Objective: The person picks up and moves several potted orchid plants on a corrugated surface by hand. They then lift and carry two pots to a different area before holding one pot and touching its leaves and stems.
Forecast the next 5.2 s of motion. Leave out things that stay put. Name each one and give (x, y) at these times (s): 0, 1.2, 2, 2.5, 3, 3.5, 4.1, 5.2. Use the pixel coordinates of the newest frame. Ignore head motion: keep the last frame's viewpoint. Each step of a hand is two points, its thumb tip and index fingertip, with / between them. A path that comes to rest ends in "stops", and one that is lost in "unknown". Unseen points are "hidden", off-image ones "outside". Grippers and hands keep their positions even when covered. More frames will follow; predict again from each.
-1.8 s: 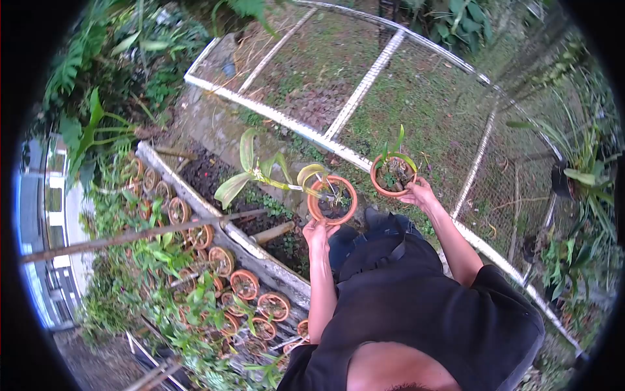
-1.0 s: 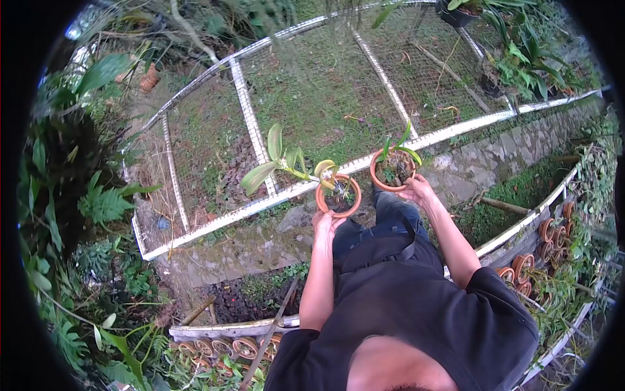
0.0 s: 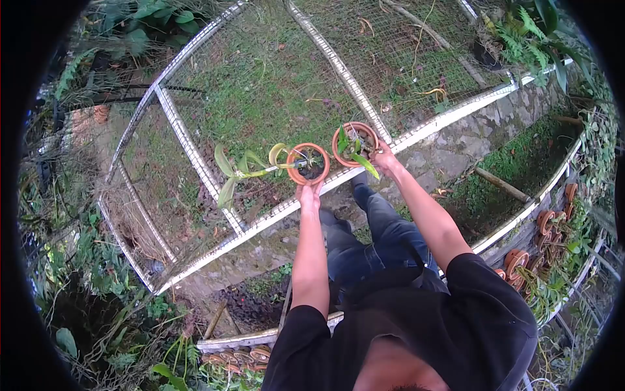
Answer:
terracotta pot with pale broad-leaved orchid: (308, 164) (308, 158) (280, 171) (315, 109) (339, 81) stops
terracotta pot with striped-stem orchid: (355, 145) (384, 136) (387, 135) (385, 136) (384, 137) (383, 137) (384, 136) (370, 169)
left hand: (309, 180)/(306, 175) (309, 175)/(304, 173) (283, 186)/(280, 185) (312, 125)/(309, 122) (332, 96)/(329, 93) (329, 96)/(327, 92) (331, 94)/(326, 91) (341, 152)/(350, 142)
right hand: (368, 155)/(373, 140) (396, 145)/(400, 131) (400, 142)/(399, 139) (397, 148)/(401, 134) (397, 146)/(403, 133) (397, 147)/(403, 133) (398, 147)/(403, 131) (404, 178)/(406, 161)

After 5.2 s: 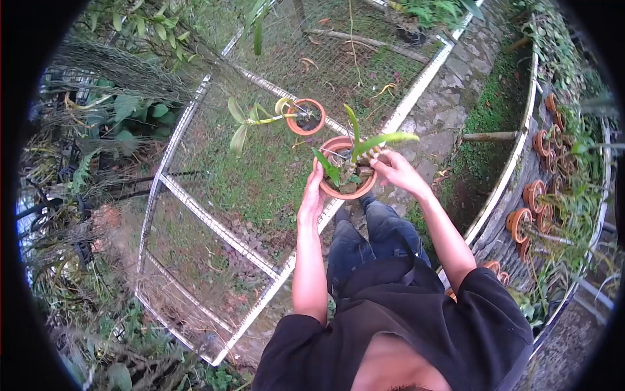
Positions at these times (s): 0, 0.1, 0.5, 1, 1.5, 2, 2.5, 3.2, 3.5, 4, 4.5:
terracotta pot with striped-stem orchid: (347, 168) (349, 181) (385, 228) (461, 245) (498, 273) (500, 287) (493, 292) (487, 296) (487, 301) (480, 297) (477, 317)
left hand: (318, 163)/(325, 156) (321, 177)/(327, 165) (367, 224)/(365, 198) (456, 247)/(450, 216) (501, 276)/(502, 251) (506, 285)/(506, 263) (496, 287)/(502, 266) (486, 295)/(492, 271) (486, 299)/(493, 278) (479, 295)/(485, 276) (479, 303)/(488, 282)
right hand: (374, 161)/(372, 150) (377, 185)/(380, 168) (396, 248)/(397, 235) (463, 259)/(473, 245) (496, 280)/(506, 274) (497, 301)/(504, 292) (501, 312)/(501, 308) (510, 319)/(514, 314) (505, 326)/(510, 319) (492, 325)/(503, 313) (504, 318)/(514, 304)

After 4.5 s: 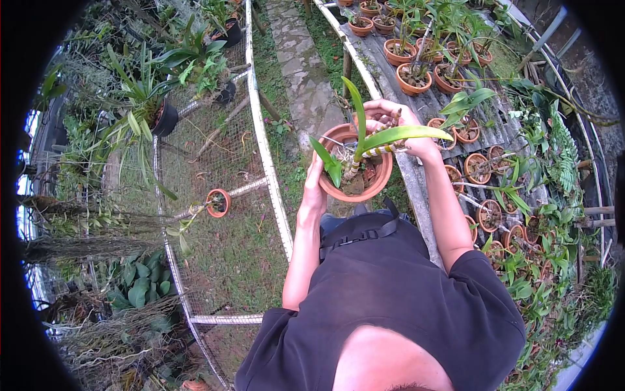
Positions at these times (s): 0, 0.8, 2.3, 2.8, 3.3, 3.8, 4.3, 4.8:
terracotta pot with striped-stem orchid: (353, 163) (353, 162) (338, 146) (339, 144) stops
left hand: (319, 156)/(326, 138) (317, 151)/(326, 134) (306, 149)/(308, 136) (321, 150)/(314, 138) (315, 149)/(312, 138) (308, 150)/(305, 135) (317, 149)/(312, 136) (318, 147)/(310, 135)
right hand: (368, 128)/(361, 109) (365, 122)/(366, 112) (390, 140)/(390, 130) (353, 157)/(351, 150) (355, 148)/(353, 141) (393, 128)/(395, 121) (358, 163)/(365, 148) (366, 145)/(368, 126)

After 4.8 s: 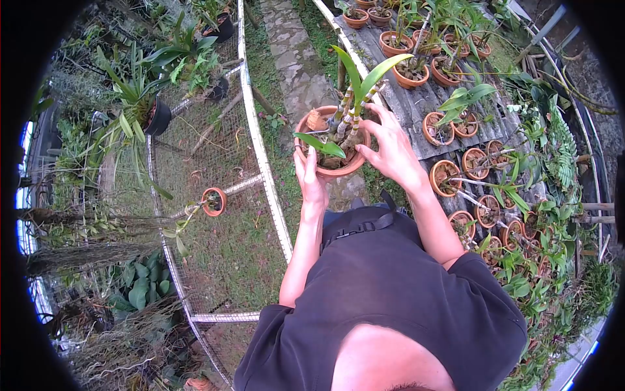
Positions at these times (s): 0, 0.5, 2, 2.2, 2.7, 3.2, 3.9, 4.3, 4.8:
left hand: (312, 149)/(304, 135) (314, 151)/(307, 138) (302, 146)/(309, 133) (308, 142)/(314, 130) (298, 139)/(315, 128) (285, 142)/(303, 124) (287, 146)/(313, 128) (286, 145)/(309, 125) (286, 151)/(297, 131)
right hand: (362, 146)/(364, 126) (357, 151)/(361, 146) (362, 138)/(364, 119) (353, 140)/(357, 109) (376, 124)/(371, 116) (361, 162)/(362, 150) (363, 156)/(364, 151) (373, 150)/(372, 149) (387, 135)/(388, 130)

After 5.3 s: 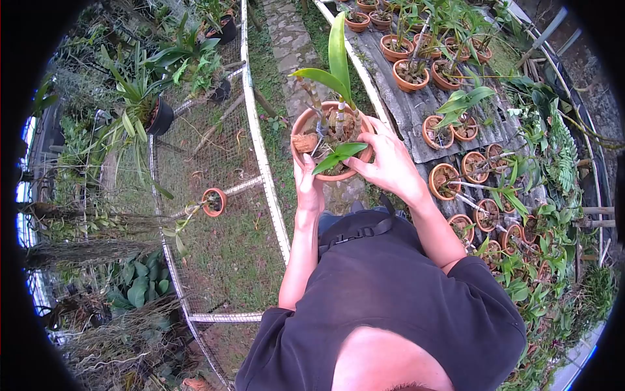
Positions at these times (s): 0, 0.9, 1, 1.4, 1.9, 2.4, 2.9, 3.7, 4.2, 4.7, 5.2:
terracotta pot with striped-stem orchid: (332, 142) (329, 141) (329, 141) (326, 138) (324, 135) (323, 137) (326, 140) (332, 137) (346, 134) stops
left hand: (306, 158)/(304, 141) (307, 155)/(298, 138) (305, 155)/(298, 139) (306, 153)/(295, 137) (309, 147)/(303, 141) (308, 149)/(302, 143) (317, 148)/(304, 145) (309, 149)/(305, 137) (324, 152)/(313, 138) (342, 168)/(338, 156) (338, 159)/(333, 151)
right hand: (353, 161)/(360, 141) (345, 152)/(348, 141) (347, 150)/(351, 142) (355, 137)/(358, 127) (338, 158)/(339, 150) (340, 158)/(340, 153) (342, 159)/(341, 153) (367, 129)/(365, 119) (374, 129)/(371, 114) (369, 133)/(365, 122) (369, 134)/(365, 119)

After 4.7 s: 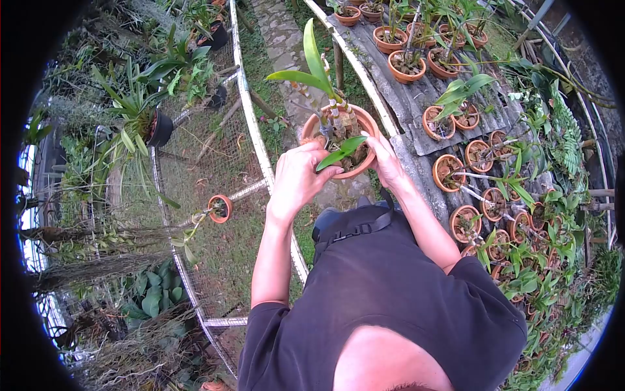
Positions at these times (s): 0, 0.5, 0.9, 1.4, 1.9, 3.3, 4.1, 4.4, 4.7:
terracotta pot with striped-stem orchid: (341, 141) (341, 140) (344, 135) (333, 161) (326, 162) (325, 172) (314, 184) stops
left hand: (338, 173)/(333, 161) (334, 163)/(329, 156) (286, 146)/(281, 141) (295, 150)/(309, 140) (293, 159)/(303, 146) (286, 171)/(298, 156) (272, 183)/(288, 165) (272, 180)/(287, 161) (271, 181)/(286, 159)
right hand: (365, 133)/(360, 122) (365, 135)/(361, 119) (370, 132)/(364, 119) (354, 153)/(346, 133) (351, 167)/(346, 147) (367, 136)/(359, 136) (345, 176)/(335, 169) (342, 177)/(333, 170) (340, 173)/(333, 166)

